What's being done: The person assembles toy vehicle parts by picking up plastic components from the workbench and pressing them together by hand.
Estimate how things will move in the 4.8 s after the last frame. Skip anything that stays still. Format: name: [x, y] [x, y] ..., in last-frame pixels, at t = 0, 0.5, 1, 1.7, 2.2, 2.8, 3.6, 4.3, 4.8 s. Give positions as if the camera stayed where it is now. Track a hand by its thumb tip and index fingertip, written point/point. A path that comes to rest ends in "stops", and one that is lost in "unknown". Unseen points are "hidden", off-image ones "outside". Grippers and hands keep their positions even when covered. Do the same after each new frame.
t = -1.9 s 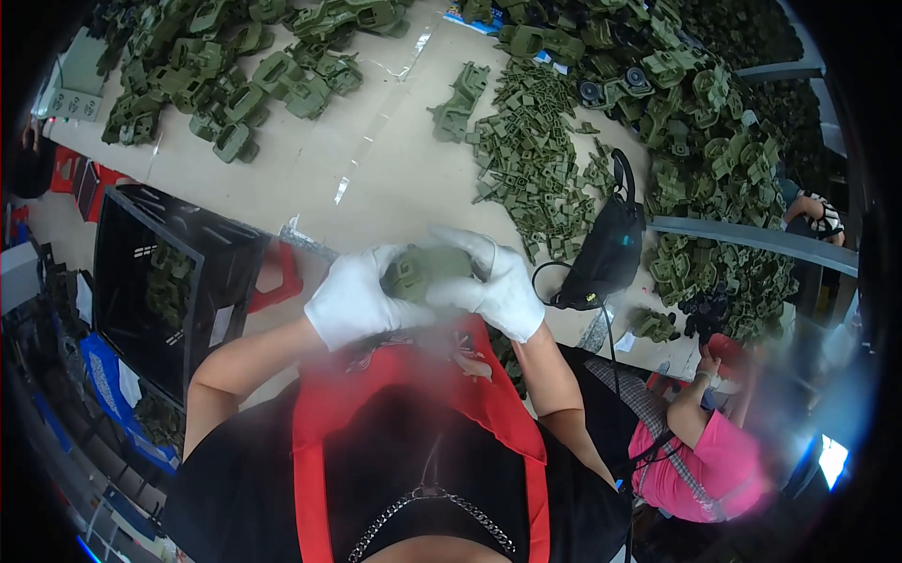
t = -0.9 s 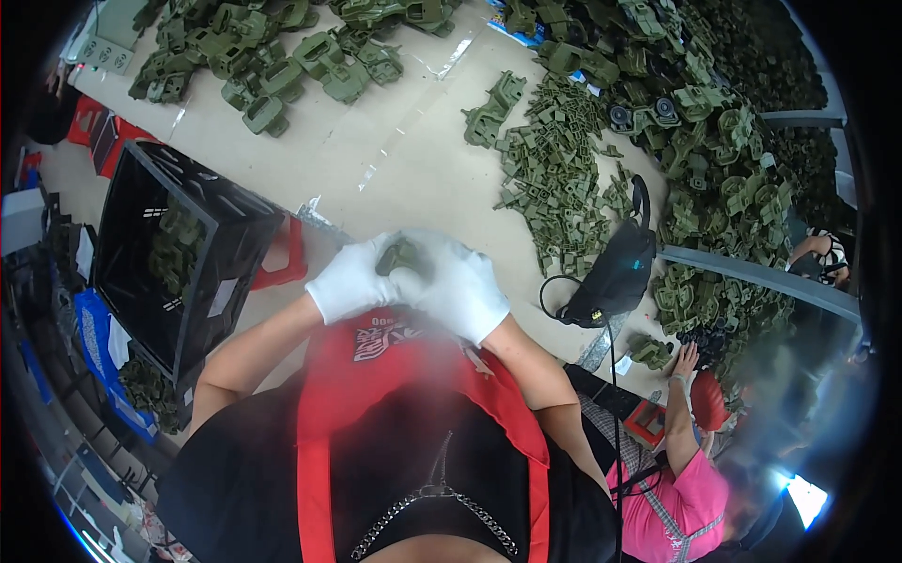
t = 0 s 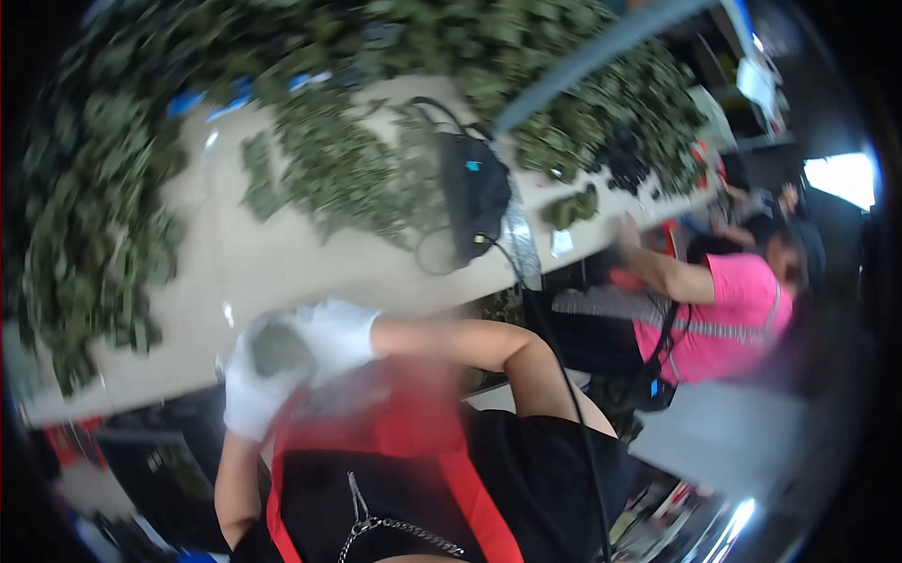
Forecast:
green toy vehicle body with chassis: [279, 349] [515, 161] [526, 189] [541, 230] stops
green toy vehicle body shell: hidden hidden [130, 262] [187, 293] stops
green toy vehicle body shell: hidden hidden [158, 226] [158, 226] [184, 217] [231, 242] [252, 288] [247, 323] [263, 313]
flat green toy chassis plate: [259, 176] [259, 176] [259, 176] [259, 176] [259, 176] [254, 169] [298, 234] [229, 264] [229, 264]
left hand: [304, 374]/[269, 318] [327, 239]/[280, 190] [158, 249]/[155, 274] [215, 309]/[206, 306] [173, 215]/[173, 224] [222, 239]/[218, 236] [288, 262]/[285, 202] [248, 309]/[257, 291] [278, 299]/[245, 272]
right hand: [314, 382]/[283, 328] [546, 141]/[535, 130] [570, 129]/[558, 147] [363, 164]/[378, 136] [301, 240]/[311, 216] [265, 204]/[279, 172] [276, 220]/[268, 234] [329, 225]/[333, 215] [281, 279]/[287, 264]

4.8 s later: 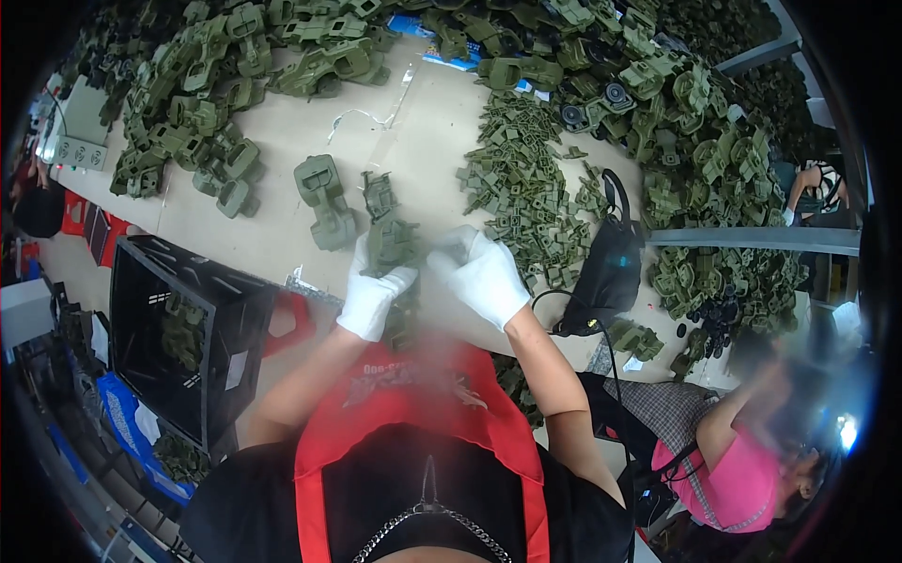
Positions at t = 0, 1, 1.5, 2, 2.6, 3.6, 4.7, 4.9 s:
green toy vehicle body shell: [393, 274] [410, 283] [399, 279] [385, 289] [344, 297] [364, 307] [314, 292] [324, 284]
flat green toy chassis plate: [379, 201] [379, 201] [379, 201] [379, 201] [379, 201] [379, 201] [387, 214] [424, 243]
left hand: [409, 269]/[391, 225] [421, 286]/[410, 243] [402, 281]/[408, 263] [392, 290]/[393, 272] [350, 296]/[351, 278] [389, 323]/[387, 301] [318, 284]/[320, 262] [326, 278]/[331, 256]
right hand: [433, 258]/[441, 246] [431, 258]/[438, 250] [497, 245]/[495, 238] [421, 326]/[423, 318] [439, 303]/[447, 283] [411, 341]/[419, 332] [382, 228]/[406, 215] [416, 268]/[417, 251]

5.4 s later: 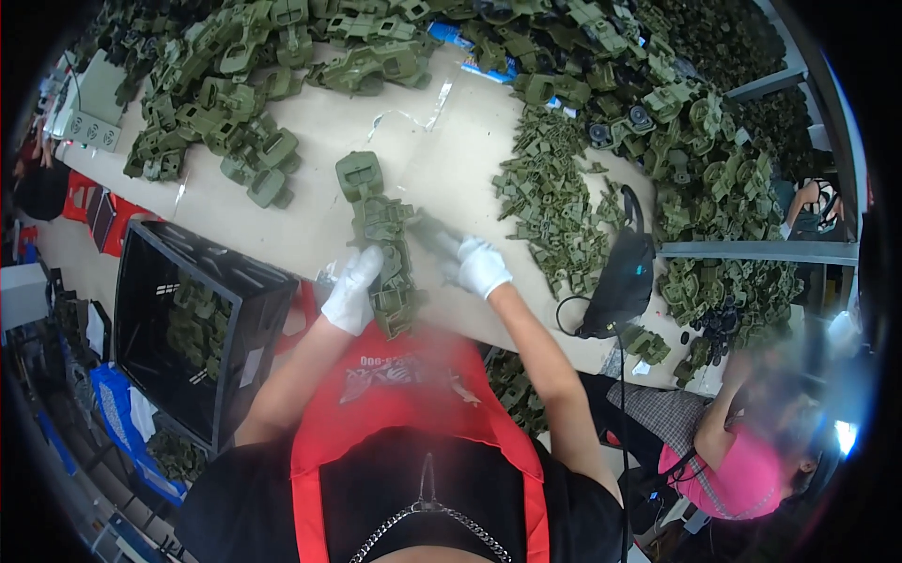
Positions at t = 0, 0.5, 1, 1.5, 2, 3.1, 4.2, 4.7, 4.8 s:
green toy vehicle body shell: [386, 265] [395, 262] [410, 267] [433, 270] [430, 251] [349, 244] [381, 249] [294, 267] [294, 271]
flat green toy chassis plate: [437, 239] [421, 240] [487, 256] [470, 284] [493, 251] [481, 261] [428, 240] [439, 172] [441, 153]
left hand: [370, 249]/[395, 238] [354, 257]/[411, 225] [393, 228]/[432, 238] [405, 249]/[455, 233] [419, 257]/[444, 225] [295, 213]/[352, 204] [372, 247]/[396, 217] [269, 252]/[291, 244] [279, 259]/[292, 250]
right hand: [448, 262]/[443, 240] [444, 264]/[437, 244] [467, 336]/[462, 323] [469, 278]/[498, 245] [465, 305]/[475, 286] [502, 273]/[511, 265] [448, 258]/[454, 238] [452, 167]/[460, 164] [457, 152]/[461, 151]

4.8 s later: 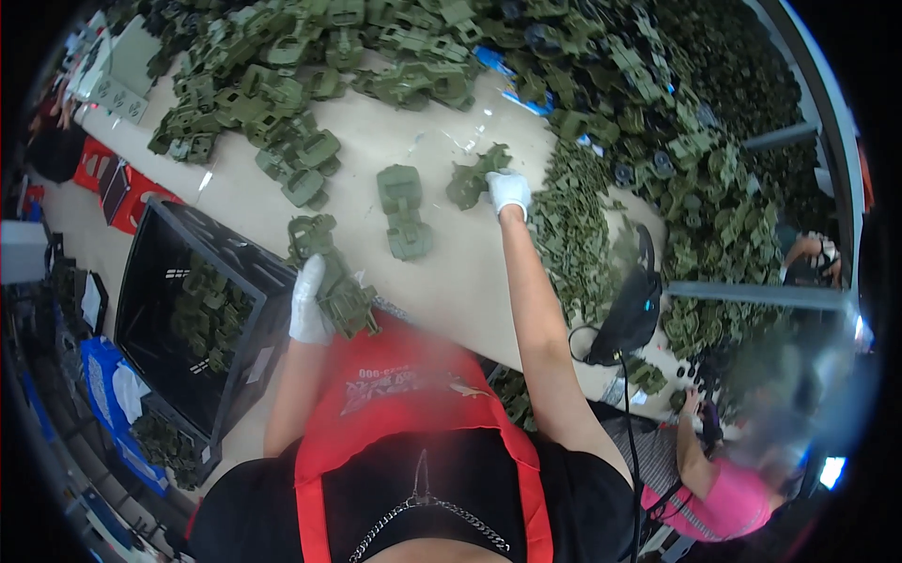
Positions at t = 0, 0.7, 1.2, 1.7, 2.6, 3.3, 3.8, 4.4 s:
green toy vehicle body shell: [330, 274] [281, 258] [306, 203] [457, 279] [560, 354] [590, 350] [559, 370] [546, 354]
flat green toy chassis plate: hidden hidden [488, 161] [468, 255] [490, 283] [506, 309] [518, 356] [515, 342]
green toy vehicle body shell: hidden [352, 71] [426, 136] stops
left hand: [317, 260]/[329, 252] [305, 280]/[311, 265] [311, 228]/[335, 226] [390, 247]/[423, 251] [494, 306]/[502, 261] [477, 344]/[478, 326] [500, 386]/[495, 338] [514, 372]/[502, 336]
right hand: [491, 177]/[494, 177] [361, 86]/[366, 73] [496, 220]/[511, 215] [471, 267]/[487, 253] [507, 286]/[508, 268] [544, 329]/[539, 286] [523, 385]/[528, 321] [523, 353]/[529, 319]

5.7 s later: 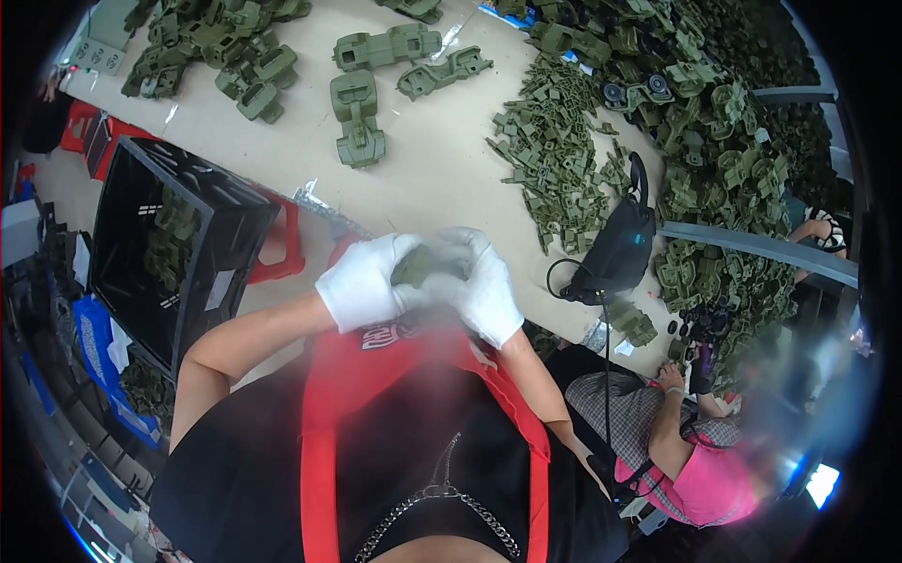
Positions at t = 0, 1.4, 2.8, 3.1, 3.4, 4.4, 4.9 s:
green toy vehicle body shell: [358, 118] [389, 122] [433, 184] [433, 201] [440, 197] [415, 203] [399, 196]
green toy vehicle body shell: [423, 266] [658, 302] stops
left hand: [426, 299]/[426, 249] [368, 163]/[367, 135] [427, 210]/[435, 131] [455, 201]/[451, 149] [456, 203]/[446, 158] [411, 197]/[424, 172] [403, 196]/[405, 170]
right hand: [428, 283]/[446, 233] [531, 163]/[535, 137] [479, 169]/[485, 157] [466, 178]/[477, 168] [482, 166]/[489, 166] [463, 185]/[476, 158] [478, 230]/[481, 217]

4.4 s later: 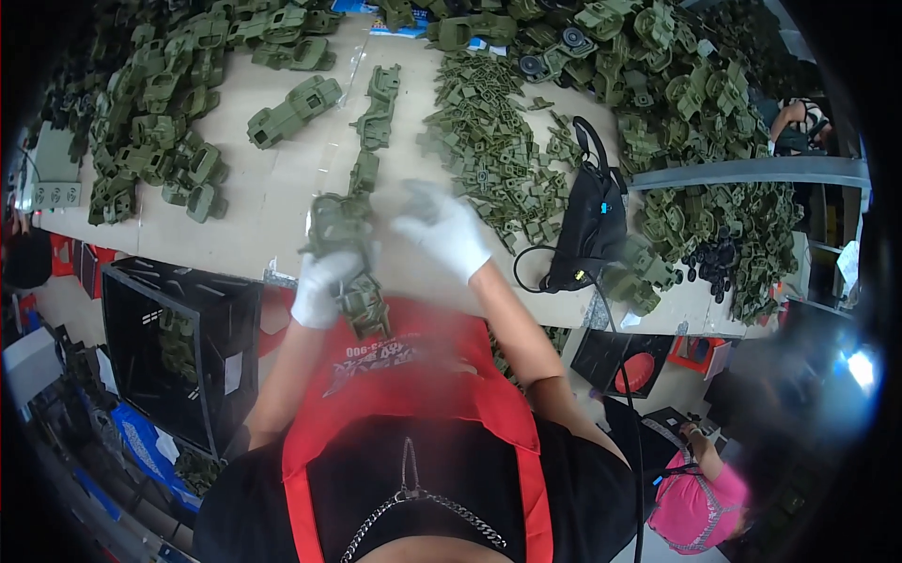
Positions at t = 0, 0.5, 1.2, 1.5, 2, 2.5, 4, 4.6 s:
green toy vehicle body shell: [350, 265] [339, 259] [346, 277] [336, 278] [295, 277] [312, 266] [403, 300] [403, 290]
flat green toy chassis plate: [362, 177] [362, 177] [362, 177] [362, 177] [331, 201] [285, 267] [388, 311] [385, 300]
left hand: [348, 258]/[357, 225] [344, 257]/[343, 227] [368, 294]/[370, 274] [349, 288]/[350, 261] [278, 277]/[289, 245] [276, 284]/[325, 223] [405, 344]/[379, 284] [378, 315]/[357, 246]
right hand: [399, 224]/[406, 191] [424, 265]/[425, 250] [390, 322]/[393, 309] [377, 303]/[384, 291] [347, 186]/[351, 176] [341, 249]/[321, 233] [419, 329]/[400, 272] [429, 285]/[423, 238]

